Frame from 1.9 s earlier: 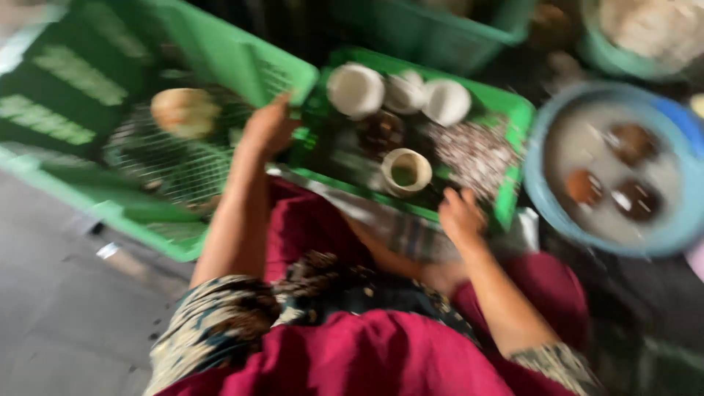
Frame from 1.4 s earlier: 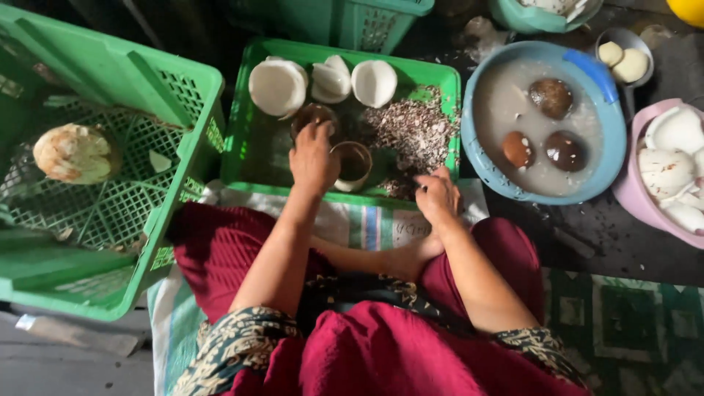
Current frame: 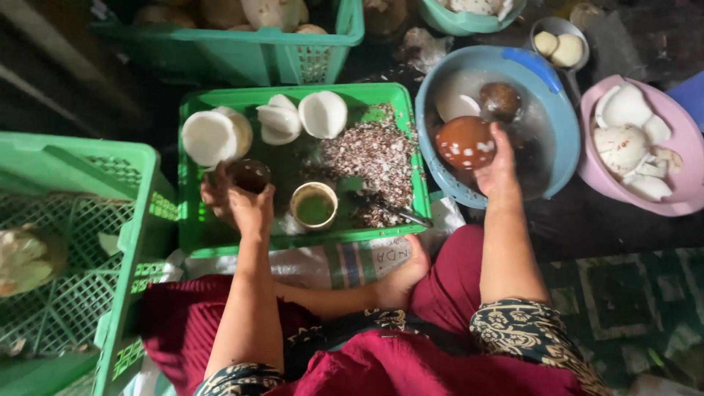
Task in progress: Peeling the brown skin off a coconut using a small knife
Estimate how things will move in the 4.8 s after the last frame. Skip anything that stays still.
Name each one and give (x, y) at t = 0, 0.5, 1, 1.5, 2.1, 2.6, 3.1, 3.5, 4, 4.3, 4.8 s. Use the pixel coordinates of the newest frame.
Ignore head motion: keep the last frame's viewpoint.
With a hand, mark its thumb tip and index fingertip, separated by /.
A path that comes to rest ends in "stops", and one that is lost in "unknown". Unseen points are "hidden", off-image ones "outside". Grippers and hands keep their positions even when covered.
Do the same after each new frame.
reddish-brown shelled coconut: (465, 143) (410, 147) (295, 186) (315, 187) (310, 184) (306, 181) (312, 178) stops
small dark peeling knife: (394, 209) (393, 202) (392, 196) (392, 190) (308, 141) (280, 176) (308, 146) hidden hidden hidden hidden
left hand: (272, 187)/(222, 163) (276, 188)/(279, 185) (327, 211)/(278, 158) (334, 222)/(299, 153) (342, 203)/(292, 159) (323, 190)/(298, 161) (341, 197)/(300, 152) (345, 195)/(302, 149) stops
right hand: (495, 114)/(485, 134) (439, 135)/(415, 115) (376, 164)/(372, 148) (400, 211)/(392, 184) (314, 149)/(305, 154) (291, 184)/(288, 168) (307, 151)/(311, 165) (342, 196)/(341, 186) (339, 191)/(341, 189) (341, 191)/(343, 185) (339, 193)/(339, 197)

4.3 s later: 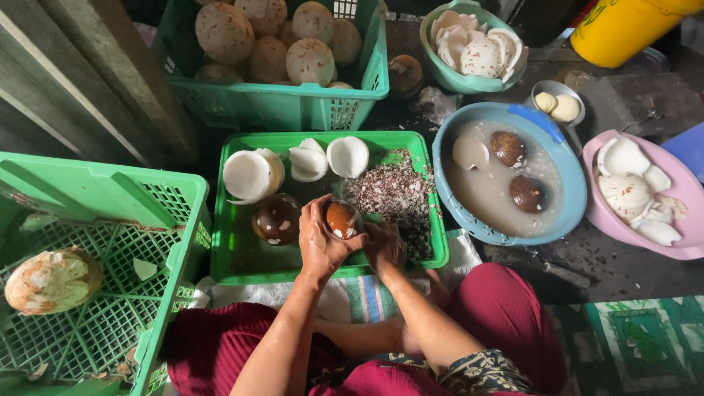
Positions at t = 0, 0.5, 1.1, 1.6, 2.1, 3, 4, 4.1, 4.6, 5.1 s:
small dark peeling knife: hidden hidden hidden hidden hidden (340, 190) (334, 200) (335, 197) (340, 186) (307, 221)
left hand: (369, 239)/(333, 194) (370, 239)/(331, 193) (371, 240)/(332, 193) (371, 240)/(333, 194) (371, 241)/(332, 194) (367, 239)/(326, 198) (357, 233)/(319, 196) (354, 233)/(325, 201) (363, 244)/(325, 203) (351, 234)/(329, 205)
right hand: (362, 236)/(362, 230) (361, 237)/(360, 241) (361, 236)/(362, 244) (362, 235)/(361, 243) (362, 236)/(359, 240) (338, 200)/(350, 192) (334, 214)/(334, 210) (333, 218)/(328, 216) (332, 199)/(351, 172) (315, 229)/(309, 215)

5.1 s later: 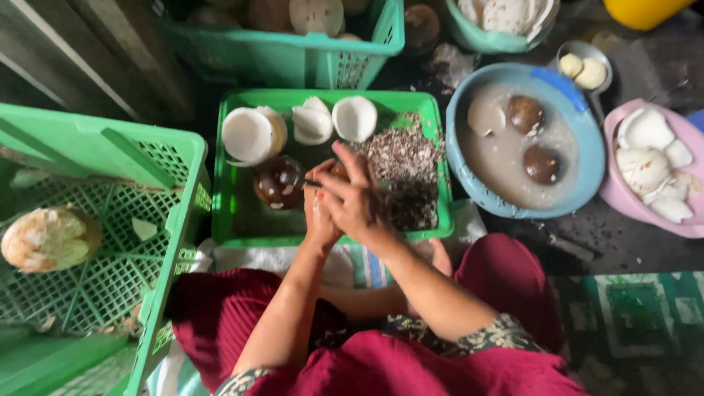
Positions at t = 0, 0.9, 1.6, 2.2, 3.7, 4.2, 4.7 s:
small dark peeling knife: (312, 183) hidden (346, 153) (352, 152) (316, 190) (343, 140) (323, 163)
left hand: (358, 198)/(336, 167) (366, 196)/(333, 164) (376, 213)/(330, 161) (370, 209)/(333, 164) (349, 187)/(330, 161) (362, 207)/(330, 164) (361, 201)/(331, 170)
right hand: (320, 192)/(315, 176) (332, 179)/(332, 175) (344, 159)/(340, 163) (339, 159)/(357, 141) (330, 199)/(322, 183) (348, 158)/(338, 152) (329, 185)/(325, 173)

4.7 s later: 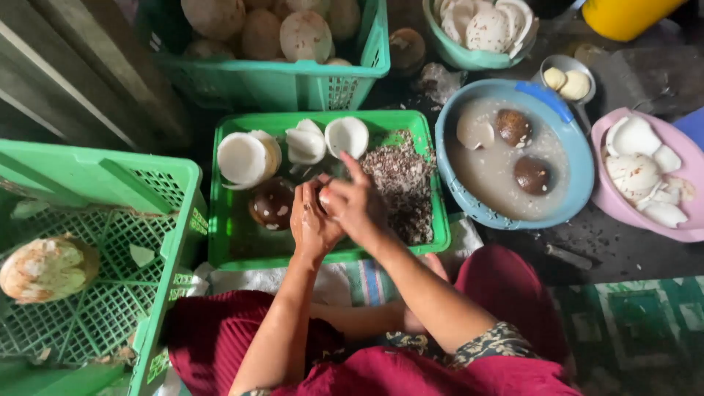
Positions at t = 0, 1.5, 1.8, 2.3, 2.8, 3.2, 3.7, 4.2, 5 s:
reddish-brown shelled coconut: (329, 198) (332, 195) (328, 195) (335, 201) (339, 200) (339, 200) (338, 198) (341, 197) (342, 191)
small dark peeling knife: (316, 176) (308, 204) hidden hidden hidden (387, 208) (408, 210) stops
left hand: (355, 211)/(324, 182) (346, 209)/(327, 179) (345, 208)/(326, 182) (359, 222)/(329, 178) (362, 226)/(329, 181) (360, 224)/(327, 178) (362, 222)/(327, 174) (357, 213)/(332, 174) (361, 207)/(333, 168)
right hand: (323, 196)/(319, 185) (321, 211)/(315, 196) (327, 200)/(328, 198) (325, 179)/(340, 150) (329, 169)/(333, 171) (394, 222)/(393, 216) (523, 166)/(531, 154) (577, 160)/(601, 160) (570, 173)/(598, 177)

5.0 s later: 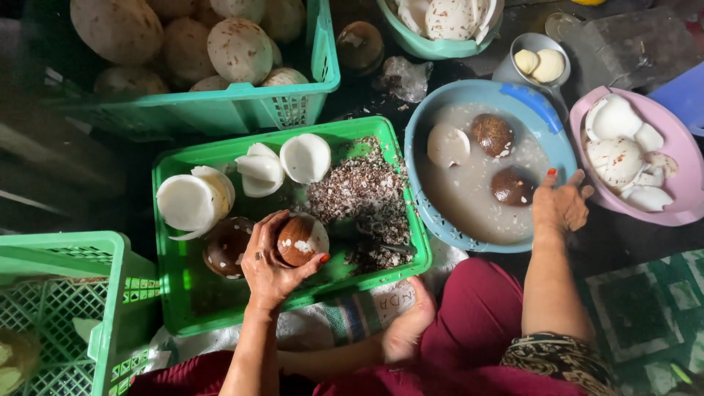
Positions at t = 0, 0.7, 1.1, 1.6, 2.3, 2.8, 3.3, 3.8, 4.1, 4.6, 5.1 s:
reddish-brown shelled coconut: (301, 240) (304, 242) (295, 237) (294, 242) (296, 244) (294, 243) (285, 241) (296, 244) stops
small dark peeling knife: (385, 244) (385, 244) (380, 232) (376, 221) (350, 210) (323, 198) (253, 248) (288, 201) (283, 199) (291, 188) (293, 207)
blue plastic basin: (491, 166) (496, 164) (482, 178) stops
left hand: (326, 253)/(288, 215) (330, 261)/(289, 216) (326, 259)/(272, 212) (327, 266)/(271, 217) (329, 270)/(277, 216) (327, 268)/(274, 210) (305, 245)/(280, 216) (322, 266)/(281, 221) (325, 267)/(283, 219) stops
right hand: (552, 172)/(581, 172) (538, 181)/(562, 170) (375, 238)/(371, 235) (387, 244)/(374, 222) (346, 244)/(342, 225) (329, 218)/(332, 198) (285, 254)/(280, 240) (298, 205)/(287, 202) (297, 208)/(289, 203) (302, 191)/(298, 189) (291, 222)/(296, 213)

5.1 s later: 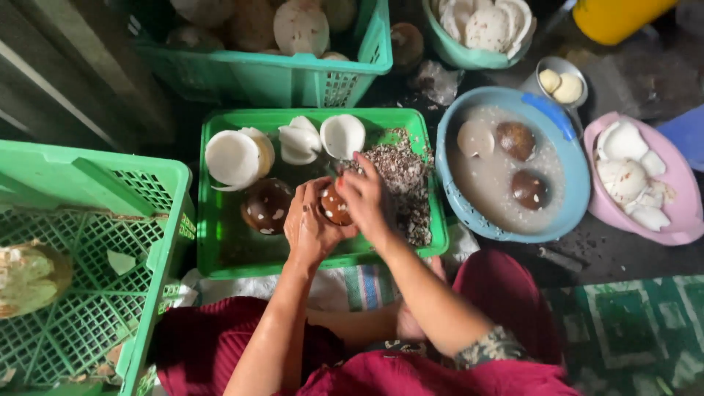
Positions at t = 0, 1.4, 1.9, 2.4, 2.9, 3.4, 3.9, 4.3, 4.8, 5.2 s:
small dark peeling knife: (343, 167) hidden hidden hidden hidden hidden hidden hidden (340, 188) (307, 201)
left hand: (362, 230)/(329, 181) (363, 220)/(332, 180) (367, 220)/(333, 181) (369, 221)/(335, 181) (369, 221)/(333, 181) (367, 221)/(332, 182) (366, 222)/(332, 182) (365, 222)/(332, 181) (341, 209)/(332, 180) (346, 208)/(326, 179)
right hand: (334, 184)/(337, 179) (368, 210)/(363, 210) (359, 222)/(360, 219) (360, 220)/(360, 220) (357, 222)/(358, 220) (360, 222)/(359, 221) (358, 224)/(358, 221) (360, 224)/(358, 222) (331, 212)/(328, 200) (325, 213)/(320, 200)

